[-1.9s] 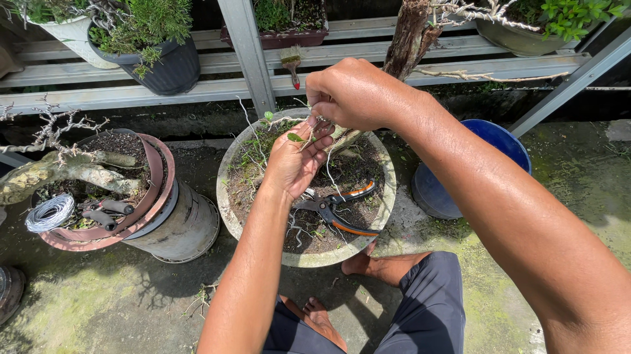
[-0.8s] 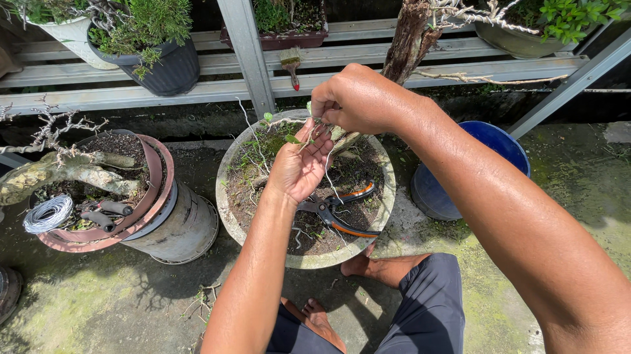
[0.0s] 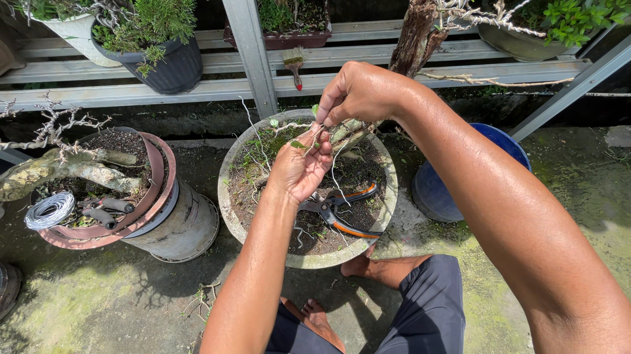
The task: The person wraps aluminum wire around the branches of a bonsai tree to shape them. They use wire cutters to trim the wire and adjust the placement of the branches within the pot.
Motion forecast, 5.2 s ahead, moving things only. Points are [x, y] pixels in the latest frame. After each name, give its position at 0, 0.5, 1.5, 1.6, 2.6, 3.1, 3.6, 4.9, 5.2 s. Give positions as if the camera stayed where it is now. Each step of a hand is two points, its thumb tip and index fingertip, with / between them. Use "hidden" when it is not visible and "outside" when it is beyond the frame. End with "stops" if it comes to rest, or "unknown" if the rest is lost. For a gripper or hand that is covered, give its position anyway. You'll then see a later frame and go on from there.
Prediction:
left hand: [318, 130]/[320, 128] [306, 129]/[320, 129] [313, 123]/[329, 134] [312, 125]/[327, 135] [318, 136]/[324, 134] [318, 139]/[322, 133] [325, 138]/[325, 137] [339, 160]/[333, 155] [335, 167]/[328, 161]

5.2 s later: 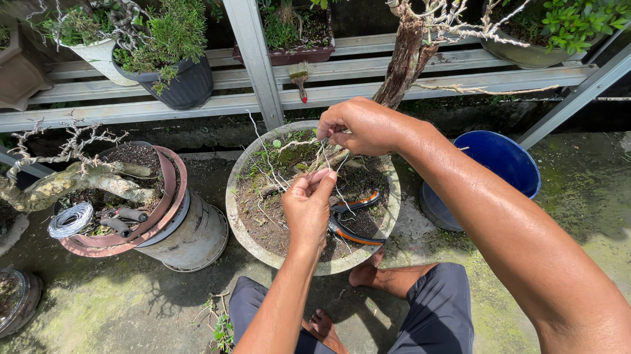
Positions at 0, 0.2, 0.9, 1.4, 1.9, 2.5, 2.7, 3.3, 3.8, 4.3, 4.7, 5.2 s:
thin piece of aluminum wire: [329, 165] [330, 168] [333, 169] [338, 171] [343, 175] stops
left hand: [334, 174]/[328, 168] [337, 179]/[330, 174] [329, 178]/[328, 176] [324, 178]/[320, 177] [305, 156]/[304, 159] [288, 163]/[296, 162] [292, 165]/[297, 162] [314, 159]/[316, 159] [315, 166]/[312, 163] [321, 169]/[317, 162] [331, 190]/[315, 154] [322, 170]/[316, 157]

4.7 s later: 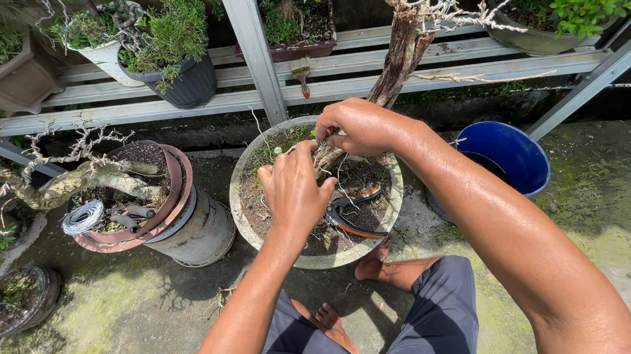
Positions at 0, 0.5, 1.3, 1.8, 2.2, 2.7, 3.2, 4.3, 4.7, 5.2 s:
left hand: [330, 184]/[312, 148] [320, 164]/[313, 151] [306, 160]/[301, 161] [310, 165]/[301, 159] [314, 171]/[309, 173] [317, 164]/[319, 176] [313, 161]/[318, 174] [314, 160]/[317, 155] [318, 162]/[317, 152] [316, 160]/[314, 151]
right hand: [328, 140]/[322, 141] [327, 141]/[321, 140] [328, 140]/[322, 142] [327, 140]/[320, 140] [327, 141]/[321, 142] [328, 139]/[322, 140] [329, 138]/[322, 140] [324, 156]/[315, 141] [324, 146]/[315, 138] [319, 152]/[318, 146]

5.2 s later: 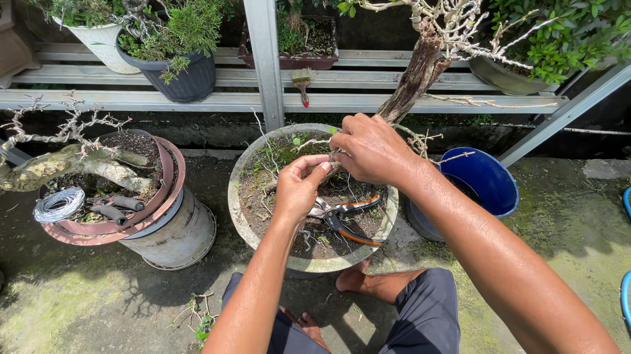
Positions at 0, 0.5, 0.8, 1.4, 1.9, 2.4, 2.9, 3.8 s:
right hand: [337, 155]/[336, 150] [335, 156]/[339, 149] [338, 154]/[340, 151] [336, 155]/[344, 154] [338, 146]/[335, 151] [337, 149]/[336, 150] [336, 149]/[339, 150] [340, 148]/[329, 138]

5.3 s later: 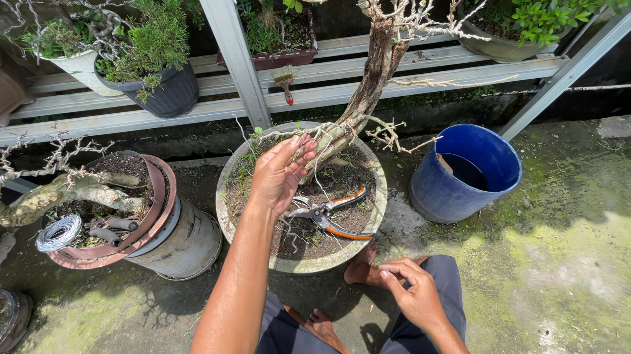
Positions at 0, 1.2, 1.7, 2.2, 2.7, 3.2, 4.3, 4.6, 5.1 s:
black and orange pruning shears: [321, 212] [321, 212] [336, 219] [363, 204] [363, 192] [362, 187] [316, 227] [312, 219] [311, 214]
thin piece of aluminum wire: [315, 175] [315, 175] [323, 186] [320, 201] [318, 205] [319, 206] [289, 228] [289, 228] [327, 230]
left hand: [299, 139]/[308, 138] [270, 142]/[300, 144] [326, 184]/[330, 176] [318, 184]/[323, 179] [315, 185]/[318, 181] [316, 186]/[319, 182] [288, 220]/[289, 214] [291, 224]/[292, 218] [323, 239]/[324, 235]
right hand: [384, 274]/[376, 269] [363, 226]/[356, 221] [339, 240]/[334, 204] [367, 219]/[359, 216] [368, 205]/[360, 211] [366, 200]/[359, 208] [322, 245]/[319, 212] [312, 236]/[317, 205] [328, 218]/[336, 217]

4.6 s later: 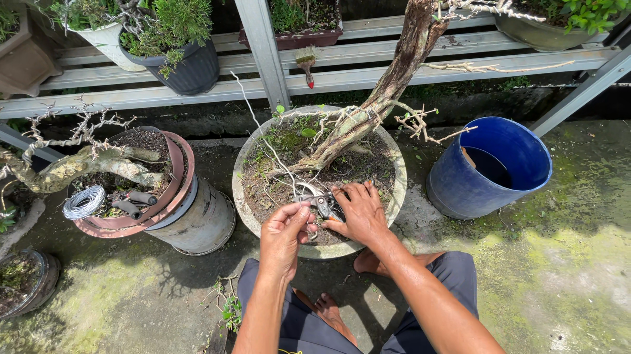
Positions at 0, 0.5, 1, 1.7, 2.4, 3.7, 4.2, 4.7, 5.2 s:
thin piece of aluminum wire: [305, 212] [343, 217] [361, 224] [375, 209] [374, 118] [380, 113] [377, 115] [370, 125] [377, 123]
left hand: [307, 208]/[308, 202] [339, 226]/[340, 222] [362, 234]/[360, 238] [375, 217]/[374, 219] [364, 121]/[371, 93] [370, 113]/[381, 93] [371, 115]/[382, 97] [368, 111]/[370, 110] [368, 115]/[371, 107]
right hand: [326, 222]/[333, 191] [345, 205]/[353, 204] [365, 204]/[361, 201] [374, 193]/[374, 182] [390, 127]/[382, 115] [385, 125]/[380, 117] [379, 127]/[375, 120] [370, 138]/[369, 125] [373, 131]/[365, 129]

